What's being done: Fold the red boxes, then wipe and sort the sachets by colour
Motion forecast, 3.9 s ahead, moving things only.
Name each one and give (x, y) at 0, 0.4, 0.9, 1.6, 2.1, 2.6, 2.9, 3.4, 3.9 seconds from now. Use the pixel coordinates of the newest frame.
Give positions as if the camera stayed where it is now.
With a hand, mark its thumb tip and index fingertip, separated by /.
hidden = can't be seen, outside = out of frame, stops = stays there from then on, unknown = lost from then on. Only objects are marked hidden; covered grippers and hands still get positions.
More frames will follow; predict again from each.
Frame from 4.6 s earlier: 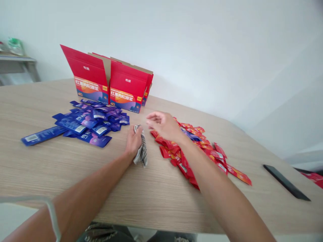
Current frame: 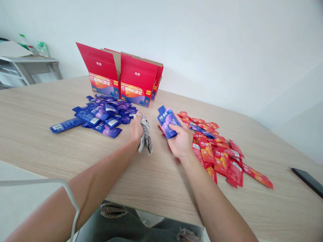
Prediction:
grey striped cloth: hidden (143, 139) (145, 140) (148, 141) (148, 139) (151, 139) (153, 148) (143, 141) (150, 144)
blue sachet: (168, 122) (148, 131) (105, 110) hidden hidden hidden hidden hidden hidden
blue sachet: (208, 134) (208, 134) (208, 134) (208, 134) (205, 133) (201, 120) (155, 120) (149, 136) (155, 124)
right hand: (167, 123)/(167, 110) (140, 135)/(139, 126) (100, 104)/(105, 107) (156, 108)/(154, 103) (199, 132)/(203, 129) (197, 118)/(196, 115) (152, 122)/(149, 113) (143, 141)/(143, 125) (156, 124)/(155, 120)

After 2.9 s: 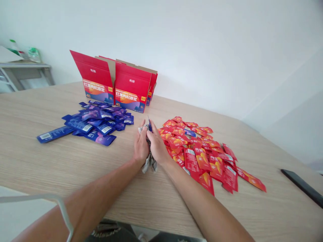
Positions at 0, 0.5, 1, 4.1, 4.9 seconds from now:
grey striped cloth: (149, 156) (138, 149) (146, 151) hidden (145, 147)
blue sachet: (150, 128) (143, 144) (150, 131) hidden hidden
left hand: (145, 126)/(148, 120) (139, 122)/(141, 118) (146, 125)/(150, 123) unknown
right hand: (147, 129)/(144, 119) (138, 149)/(138, 132) (151, 131)/(150, 126) (138, 111)/(137, 109) (189, 134)/(191, 132)

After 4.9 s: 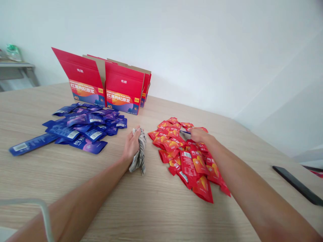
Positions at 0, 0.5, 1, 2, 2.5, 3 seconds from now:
grey striped cloth: (139, 152) hidden hidden (135, 151) (145, 157) (129, 150)
blue sachet: (186, 134) (153, 139) (142, 150) (137, 154) (160, 140) (141, 153)
right hand: (185, 136)/(187, 133) (153, 146)/(148, 131) (136, 152)/(134, 139) (126, 165)/(135, 136) (158, 139)/(161, 123) (143, 156)/(140, 131)

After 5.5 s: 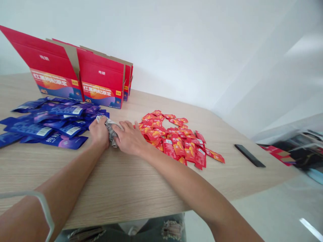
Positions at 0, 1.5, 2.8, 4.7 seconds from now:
grey striped cloth: (111, 132) (121, 140) (133, 147) (121, 142)
pile of red sachets: (174, 138) (188, 139) (188, 133) (188, 133)
red sachet: hidden hidden (189, 139) (142, 124)
left hand: (110, 116)/(109, 122) (125, 121)/(130, 121) (136, 126)/(130, 125) (118, 121)/(116, 123)
right hand: (114, 137)/(112, 127) (163, 173)/(157, 156) (191, 132)/(184, 130) (141, 125)/(142, 112)

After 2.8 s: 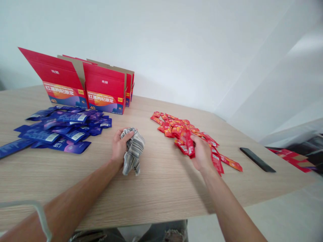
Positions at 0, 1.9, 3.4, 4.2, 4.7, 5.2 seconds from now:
grey striped cloth: (133, 151) (122, 147) (121, 145) (121, 145) (123, 147) (120, 147)
red sachet: (188, 143) (141, 129) (138, 120) (133, 124) stops
red sachet: hidden hidden hidden hidden (179, 124) (119, 137)
left hand: (135, 131)/(131, 130) (119, 127)/(117, 129) (118, 126)/(113, 127) (123, 126)/(120, 126) (124, 126)/(120, 126) (120, 129)/(121, 126)
right hand: (190, 136)/(184, 133) (140, 130)/(142, 117) (136, 122)/(133, 118) (167, 126)/(172, 122) (175, 127)/(179, 120) (114, 141)/(116, 129)

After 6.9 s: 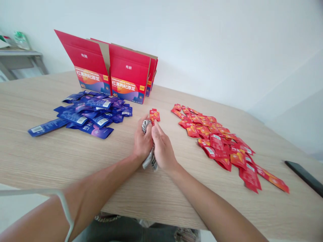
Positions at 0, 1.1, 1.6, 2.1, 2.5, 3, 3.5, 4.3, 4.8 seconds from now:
grey striped cloth: (149, 148) (138, 136) (149, 142) (150, 142) (149, 143) (159, 148) (146, 144) (148, 145) (149, 145)
red sachet: (153, 129) (144, 137) (165, 112) (162, 117) stops
red sachet: hidden hidden hidden (182, 123) (185, 125) (169, 129) (149, 131) (139, 142) (154, 130)
left hand: (155, 125)/(151, 117) (138, 118)/(136, 118) (149, 121)/(148, 117) (150, 121)/(149, 121) (150, 121)/(149, 121) (158, 123)/(156, 119) (146, 120)/(147, 119) unknown
right hand: (149, 127)/(145, 119) (140, 150)/(133, 130) (164, 115)/(163, 112) (179, 124)/(183, 117) (185, 131)/(185, 124) (169, 118)/(165, 119) (148, 125)/(147, 127) (129, 154)/(134, 123) (155, 127)/(152, 119)

